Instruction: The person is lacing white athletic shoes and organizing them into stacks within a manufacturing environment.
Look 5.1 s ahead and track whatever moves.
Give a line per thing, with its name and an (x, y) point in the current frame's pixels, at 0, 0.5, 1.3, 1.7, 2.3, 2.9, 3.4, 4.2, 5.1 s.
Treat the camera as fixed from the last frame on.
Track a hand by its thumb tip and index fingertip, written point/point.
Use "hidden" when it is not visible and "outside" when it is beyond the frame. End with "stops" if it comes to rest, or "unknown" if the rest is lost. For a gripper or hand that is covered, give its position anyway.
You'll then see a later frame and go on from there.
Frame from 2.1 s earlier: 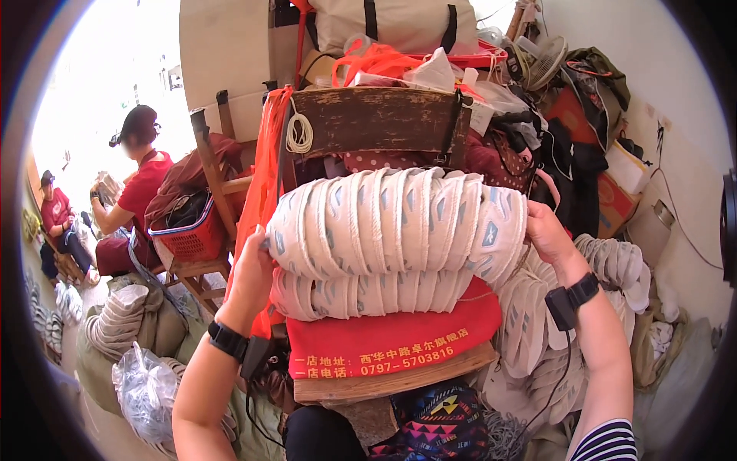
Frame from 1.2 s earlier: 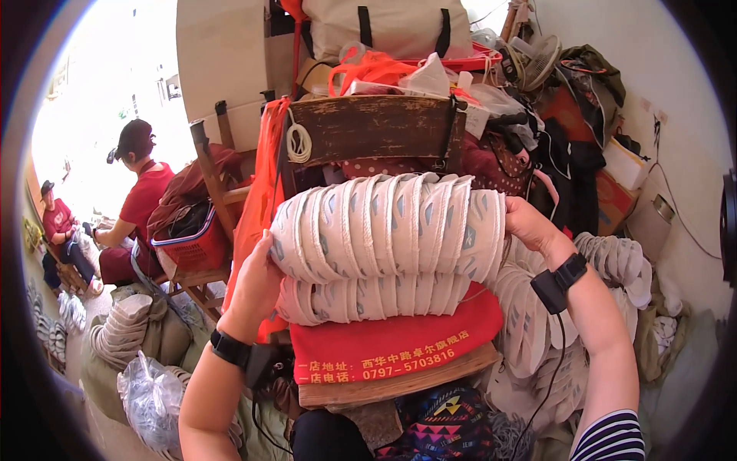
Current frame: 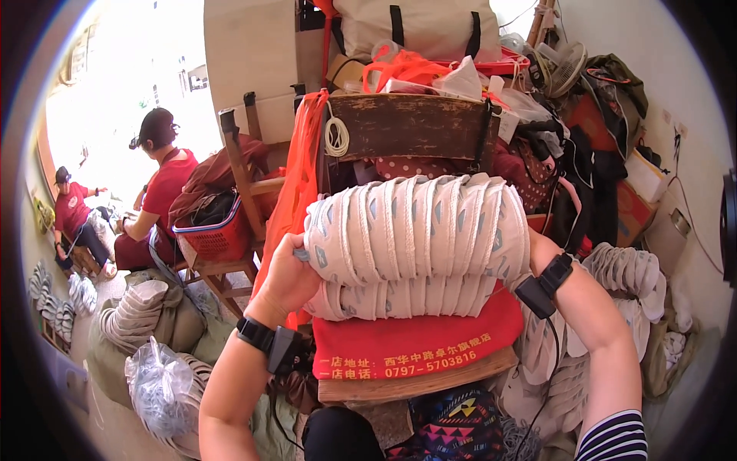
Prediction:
bundle of laced white shoe uppers with blue marks: (412, 242) (412, 244) (421, 245) (420, 238) (433, 249) (428, 246) (418, 258) (334, 292) (334, 292)
long black hook rod: hidden hidden (253, 273) (247, 290) (251, 296) (228, 306) (230, 328) (341, 160) (310, 179)
beige tying string: hidden hidden hidden hidden (301, 271) (290, 272) (301, 286) (315, 269) (299, 277)
left hand: (305, 236)/(336, 227) (300, 241)/(320, 234) (213, 278)/(212, 273) (196, 315)/(196, 313) (197, 320)/(197, 317) (166, 331)/(166, 325) (173, 366)/(169, 357) (314, 317)/(308, 304) (304, 282)/(307, 264)
right hand: (492, 236)/(476, 220) (488, 223)/(476, 220) (505, 205)/(497, 192) (473, 192)/(465, 173) (502, 228)/(481, 218) (483, 240)/(475, 222) (508, 250)/(524, 220) (306, 249)/(310, 258) (291, 263)/(301, 281)

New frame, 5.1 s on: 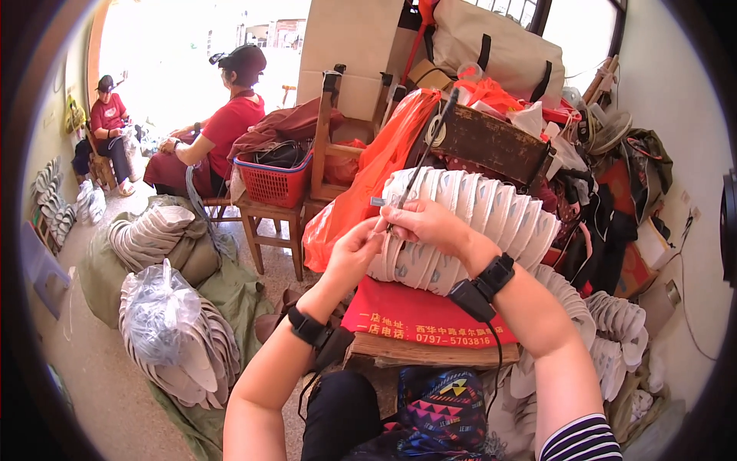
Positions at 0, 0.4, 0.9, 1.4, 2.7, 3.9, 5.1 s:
bundle of laced white shoe uppers with blue marks: (470, 219) (470, 219) (470, 219) (470, 219) (470, 219) (459, 215) (496, 264)
long black hook rod: (426, 152) (472, 198) (435, 311) (401, 309) stops
beige tying string: (381, 228) (366, 235) (332, 223) (334, 227) (346, 195) (363, 225) (352, 225)
left hand: (381, 234)/(386, 221) (344, 222)/(353, 227) (300, 221)/(310, 222) (305, 217)/(316, 219) (334, 198)/(343, 198) (362, 229)/(360, 219) (321, 220)/(340, 221)
right hand: (386, 213)/(385, 231) (419, 245)/(409, 270) (443, 322)/(455, 318) (363, 235)/(364, 228) (354, 209)/(353, 218) (418, 238)/(407, 194) (342, 201)/(347, 217)

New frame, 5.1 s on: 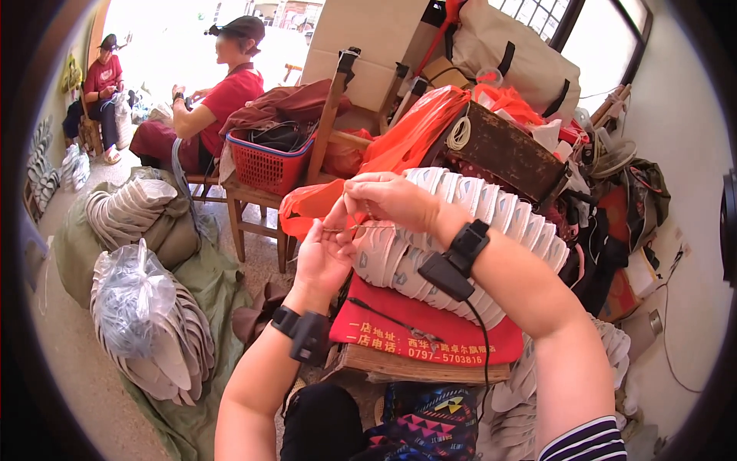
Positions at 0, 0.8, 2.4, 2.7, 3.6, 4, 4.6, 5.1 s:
beige tying string: (351, 227) (451, 219) (389, 272) (392, 263) (455, 286) (508, 218) (510, 277) (481, 299)
left hand: (314, 216)/(336, 220) (358, 226)/(338, 235) (364, 242)/(367, 256) (378, 227)/(379, 250) (423, 343)/(410, 372) (544, 223)/(536, 230) (491, 296)/(495, 275) (472, 286)/(479, 277)
right hand: (346, 199)/(349, 219) (557, 175)/(565, 197) (453, 282)/(447, 295) (461, 203)/(461, 220) (493, 160)/(498, 178) (494, 267)/(501, 247) (537, 232)/(537, 253) (510, 335)/(508, 324)

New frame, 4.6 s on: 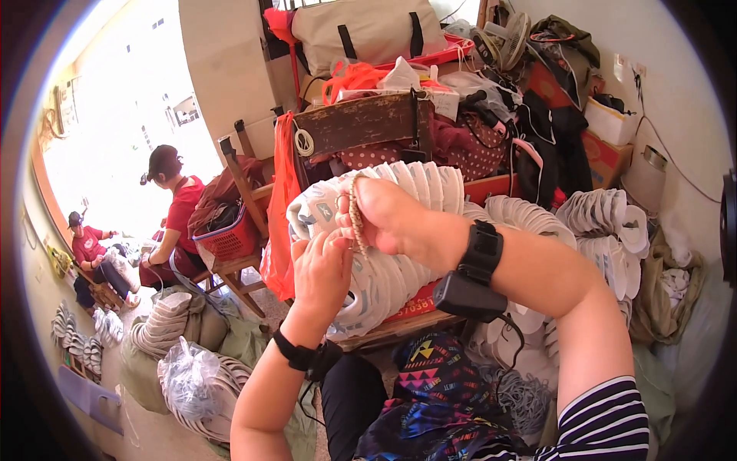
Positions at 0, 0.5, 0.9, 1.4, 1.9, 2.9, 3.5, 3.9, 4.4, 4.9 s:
bundle of laced white shoe uppers with blue marks: (380, 259) (380, 259) (380, 259) (380, 259) (380, 259) (380, 259) (380, 259) (380, 259) (380, 259) (381, 231)
beige tying string: (356, 225) (342, 253) (319, 241) (317, 249) (310, 250) (319, 265) (320, 264) (299, 276) (326, 247) hidden
left hand: (350, 247)/(345, 230) (330, 247)/(336, 238) (308, 249)/(314, 229) (304, 245)/(303, 237) (305, 255)/(297, 260) (320, 300)/(316, 305) (274, 270)/(313, 271) (299, 273)/(326, 298) (262, 269)/(290, 290) (315, 254)/(309, 267)
right hand: (343, 183)/(338, 201) (380, 268)/(371, 261) (330, 234)/(322, 225) (316, 241)/(307, 241) (314, 236)/(309, 227) (318, 230)/(311, 224) (305, 236)/(304, 239) (322, 251)/(316, 247) (340, 205)/(331, 205) (442, 239)/(452, 217)

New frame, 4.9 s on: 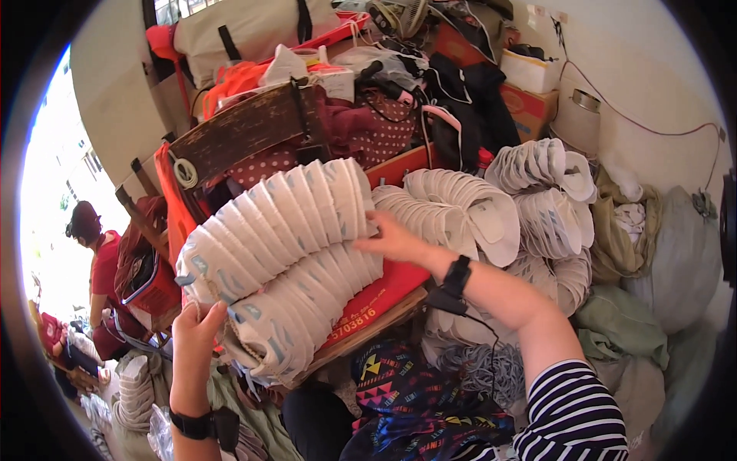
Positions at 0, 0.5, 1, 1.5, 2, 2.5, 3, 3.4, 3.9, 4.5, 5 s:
bundle of laced white shoe uppers with blue marks: (282, 256) (274, 249) (281, 219) (425, 142) (433, 163) (451, 160) stops
gray-green woven sack: (616, 398) (616, 398) (616, 398) (616, 398) (616, 398) (616, 398) (616, 398) (616, 398) (619, 392) (622, 380) (611, 383)
left hand: (219, 306)/(220, 319) (199, 312)/(207, 317) (159, 293)/(153, 278) (264, 281)/(268, 250) (249, 400)/(253, 392) (277, 413)/(284, 410) (396, 444)/(387, 435) (362, 433)/(363, 429) (361, 414)/(364, 413) (350, 403)/(351, 402) (356, 399)/(359, 400)
right hand: (354, 244)/(361, 214) (315, 245)/(323, 216) (351, 210)/(359, 187) (503, 136)/(506, 134) (467, 158)/(467, 156) (495, 321)/(493, 320) (574, 380)/(576, 380) (582, 387)/(586, 384) (561, 394)/(575, 393) (609, 390)/(617, 384) (642, 361)/(639, 363)

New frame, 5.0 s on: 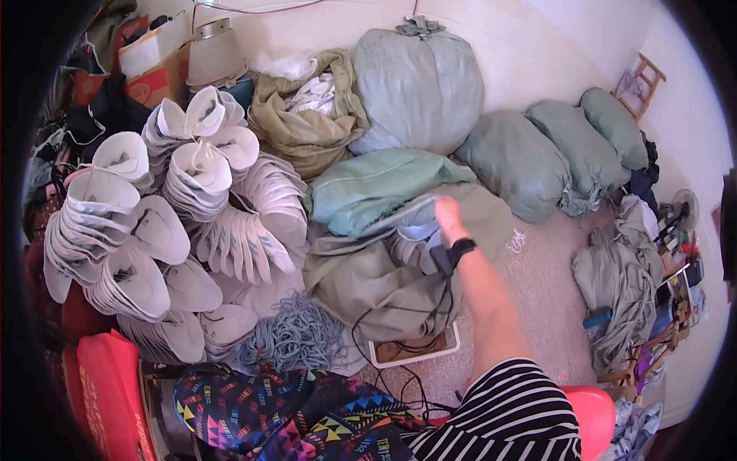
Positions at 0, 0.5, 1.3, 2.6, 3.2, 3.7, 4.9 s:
gray-green woven sack: (397, 263) (411, 276) (396, 270) (413, 272) (413, 272) hidden hidden
bundle of unlaced white shoe uppers: (415, 245) (415, 245) (415, 245) (438, 272) (385, 255) hidden outside
left hand: outside outside/(206, 459) outside outside outside outside outside
right hand: (436, 199)/(436, 202) (480, 178)/(470, 180) (473, 202)/(476, 190) (436, 251)/(440, 247) (402, 203)/(409, 213) unknown

